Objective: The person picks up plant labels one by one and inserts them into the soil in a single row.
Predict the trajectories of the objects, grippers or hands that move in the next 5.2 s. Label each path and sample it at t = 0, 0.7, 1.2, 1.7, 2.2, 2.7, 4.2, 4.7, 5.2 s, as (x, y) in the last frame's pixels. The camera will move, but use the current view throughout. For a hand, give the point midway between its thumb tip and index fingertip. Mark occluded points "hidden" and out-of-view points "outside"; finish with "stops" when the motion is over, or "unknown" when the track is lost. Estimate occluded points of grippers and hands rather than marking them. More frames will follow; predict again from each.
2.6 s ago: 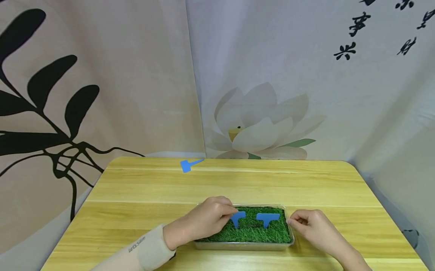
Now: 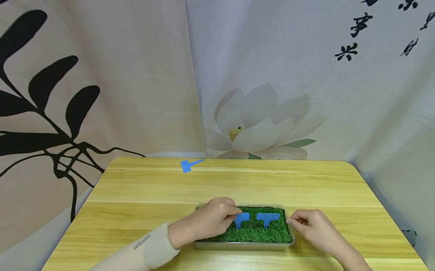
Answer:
left hand: (238, 216) (238, 217) (238, 216) (236, 207) (211, 176) (195, 164) (188, 169) stops

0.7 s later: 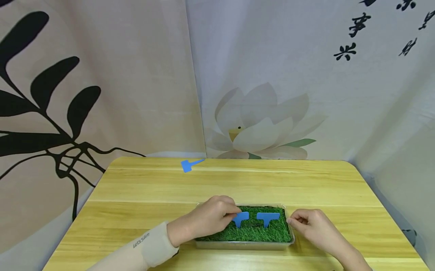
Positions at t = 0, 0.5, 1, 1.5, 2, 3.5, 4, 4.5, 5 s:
left hand: (237, 216) (238, 215) (235, 206) (211, 176) (196, 164) (188, 169) (186, 174) stops

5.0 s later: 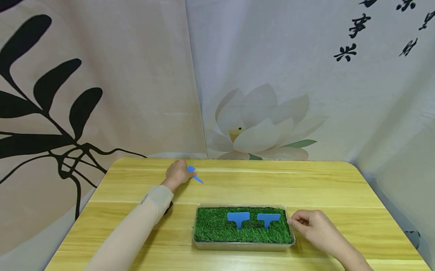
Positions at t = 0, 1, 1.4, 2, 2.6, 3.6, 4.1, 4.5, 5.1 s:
blue T-shaped plant label: (192, 172) (191, 167) (194, 160) (194, 160) (196, 176) (202, 198) (206, 210) (206, 212) (206, 215)
left hand: (189, 175) (186, 163) (188, 157) (187, 158) (189, 174) (195, 195) (201, 207) (202, 210) (203, 212)

